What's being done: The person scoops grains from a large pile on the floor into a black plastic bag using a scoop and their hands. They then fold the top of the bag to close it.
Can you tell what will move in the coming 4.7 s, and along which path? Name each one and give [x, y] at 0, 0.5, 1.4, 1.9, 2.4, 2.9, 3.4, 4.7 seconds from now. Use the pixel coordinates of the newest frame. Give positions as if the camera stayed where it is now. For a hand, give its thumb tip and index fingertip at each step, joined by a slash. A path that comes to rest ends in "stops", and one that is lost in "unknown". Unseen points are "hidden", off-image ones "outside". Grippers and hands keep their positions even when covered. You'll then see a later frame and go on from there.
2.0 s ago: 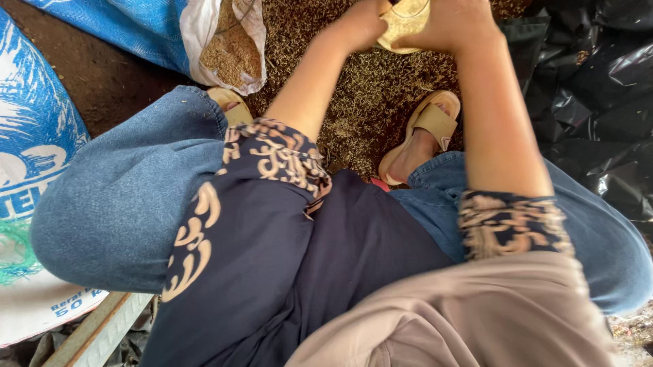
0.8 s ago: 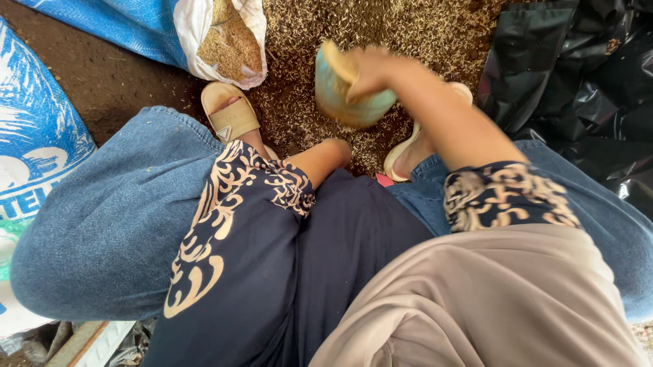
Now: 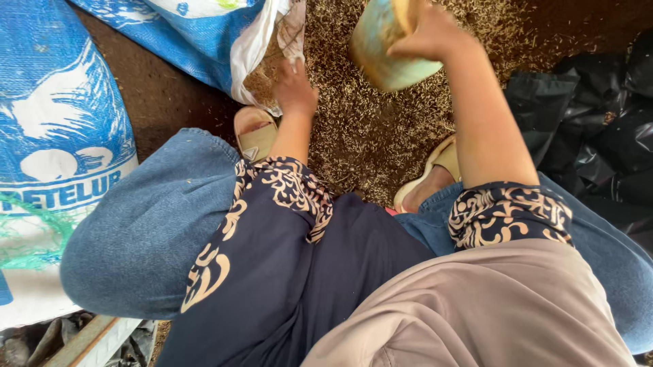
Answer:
cut plastic scoop: [356, 79] [341, 41] [426, 37] [496, 20] [489, 17] [486, 40] [517, 58] outside
left hand: [303, 88]/[298, 69] [232, 31]/[222, 15] [344, 63]/[338, 42] [355, 11]/[352, 13] [344, 126]/[340, 132] [385, 86]/[385, 79] [445, 77]/[457, 61] [395, 19]/[389, 42]

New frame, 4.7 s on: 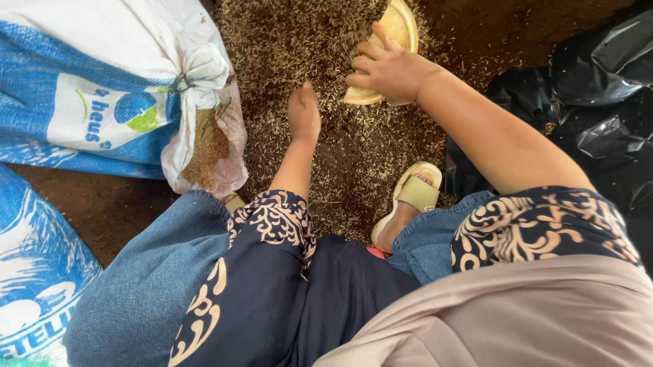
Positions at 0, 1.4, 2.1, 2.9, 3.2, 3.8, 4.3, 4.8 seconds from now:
cut plastic scoop: [388, 51] [450, 59] stops
left hand: [310, 82]/[313, 98] [224, 133]/[212, 130] [213, 150]/[211, 150] [231, 131]/[223, 126] [294, 84]/[281, 63] [306, 73]/[283, 72] [315, 69]/[296, 57] [317, 90]/[292, 90]
right hand: [386, 92]/[351, 82] [332, 63]/[331, 45] [220, 136]/[223, 122] [233, 113]/[223, 115] [320, 55]/[314, 58] [362, 61]/[380, 73] [373, 49]/[392, 47] [349, 80]/[376, 87]

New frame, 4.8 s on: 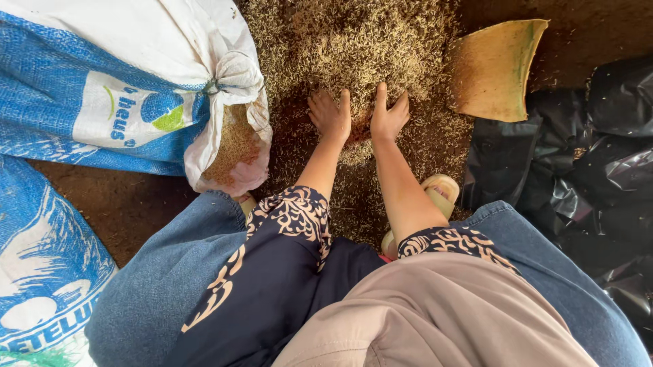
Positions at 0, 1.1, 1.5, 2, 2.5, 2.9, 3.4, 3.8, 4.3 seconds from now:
left hand: [346, 91]/[319, 87] [353, 97]/[330, 92] [337, 99]/[330, 108] [354, 96]/[349, 91] [266, 117]/[264, 117] [230, 139]/[224, 142] [222, 134]/[212, 140] [287, 111]/[268, 89] [318, 88]/[288, 84]
right hand: [381, 84]/[407, 92] [359, 102]/[382, 106] [387, 90]/[411, 96] [368, 92]/[375, 91] [285, 99]/[283, 97] [225, 92]/[224, 83] [227, 126]/[227, 122] [284, 84]/[278, 79] [418, 68]/[432, 70]

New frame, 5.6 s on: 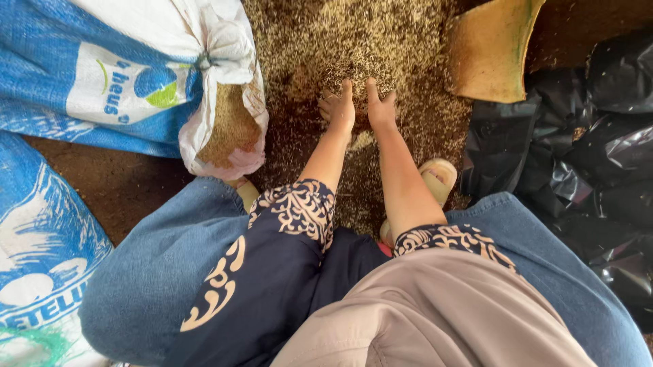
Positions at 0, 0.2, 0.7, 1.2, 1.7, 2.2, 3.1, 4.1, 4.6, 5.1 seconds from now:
left hand: [348, 77]/[324, 87] [341, 51]/[335, 49] [331, 39]/[301, 40] [319, 30]/[318, 48] [328, 19]/[306, 19] outside/[311, 0] outside [376, 85]/[355, 44] [343, 98]/[330, 70] [359, 69]/[350, 76]
right hand: [369, 78]/[398, 87] [389, 46]/[405, 52] [403, 21]/[427, 33] [434, 7]/[431, 30] outside/[417, 3] outside outside [405, 39]/[407, 31] [364, 70]/[362, 39] [409, 74]/[408, 67]

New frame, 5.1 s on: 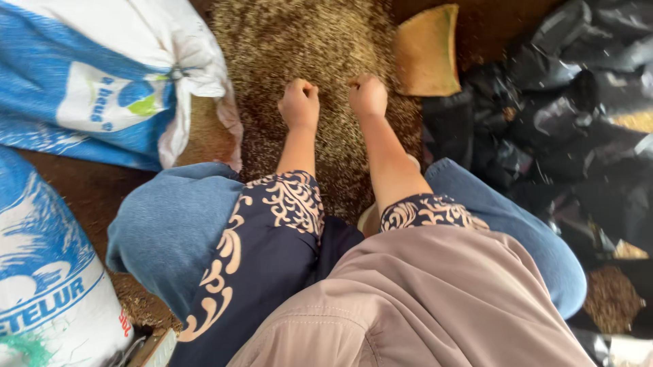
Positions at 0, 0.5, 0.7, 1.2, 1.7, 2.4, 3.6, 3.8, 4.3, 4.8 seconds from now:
stack of flat black plastic bags: [447, 127] [447, 127] [474, 117] [393, 88] [308, 71] [316, 67] [337, 56] [393, 61] [469, 94] [462, 109]
single black plastic bag: hidden hidden hidden hidden hidden hidden [325, 146] [350, 108] [337, 103] [341, 107]
left hand: [313, 88]/[307, 94] [334, 98]/[334, 102] [344, 104]/[344, 102] [352, 66]/[368, 68] [302, 73]/[306, 68] [307, 82]/[304, 77] [315, 29]/[322, 27] [353, 45]/[348, 33] [332, 109]/[320, 99] [322, 106]/[318, 106]
right hand: [359, 88]/[357, 82] [473, 129]/[485, 124] [487, 124]/[497, 116] [424, 64]/[421, 53] [311, 55]/[314, 59] [324, 62]/[322, 59] [369, 56]/[365, 38] [421, 55]/[426, 39] [487, 104]/[501, 96] [373, 90]/[372, 87]

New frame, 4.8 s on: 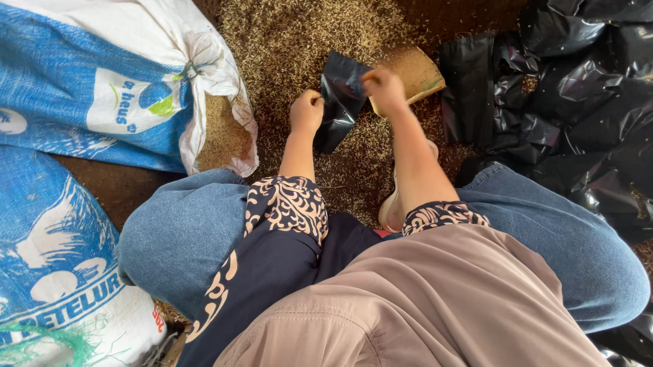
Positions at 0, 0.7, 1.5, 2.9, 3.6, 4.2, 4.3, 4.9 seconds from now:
single black plastic bag: [341, 99] [313, 92] [311, 90] [317, 91] [319, 80] [323, 92] [318, 88] [308, 54]
left hand: [321, 100]/[318, 100] [304, 82]/[307, 82] [308, 82]/[311, 79] [311, 82]/[312, 83] [293, 77]/[296, 77] [305, 72]/[301, 75] [299, 71]/[294, 74] [310, 87]/[305, 87]
right hand: [371, 79]/[370, 77] [313, 84]/[312, 81] [314, 84]/[312, 82] [317, 83]/[318, 85] [341, 70]/[343, 76] [329, 70]/[336, 71] [337, 64]/[343, 66] [325, 85]/[332, 80]

